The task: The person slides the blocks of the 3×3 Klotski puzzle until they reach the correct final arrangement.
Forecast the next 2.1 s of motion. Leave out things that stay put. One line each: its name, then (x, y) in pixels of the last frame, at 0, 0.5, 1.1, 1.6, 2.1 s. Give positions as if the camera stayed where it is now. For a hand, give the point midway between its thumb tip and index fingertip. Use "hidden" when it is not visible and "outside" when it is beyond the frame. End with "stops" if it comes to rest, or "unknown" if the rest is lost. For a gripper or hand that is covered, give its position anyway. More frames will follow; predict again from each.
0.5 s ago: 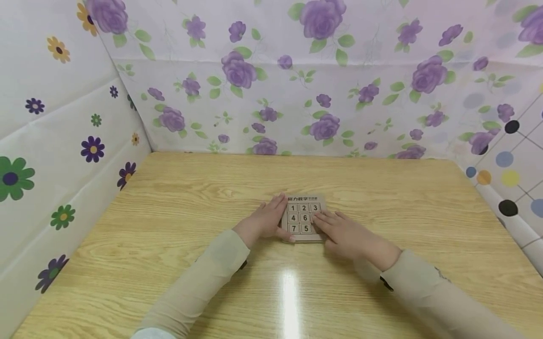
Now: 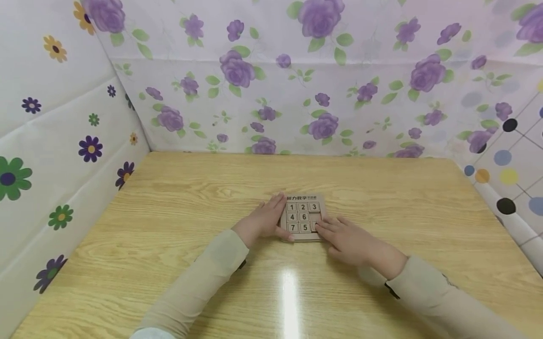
right hand: (318, 233) (312, 229) (311, 224) (309, 234) unknown

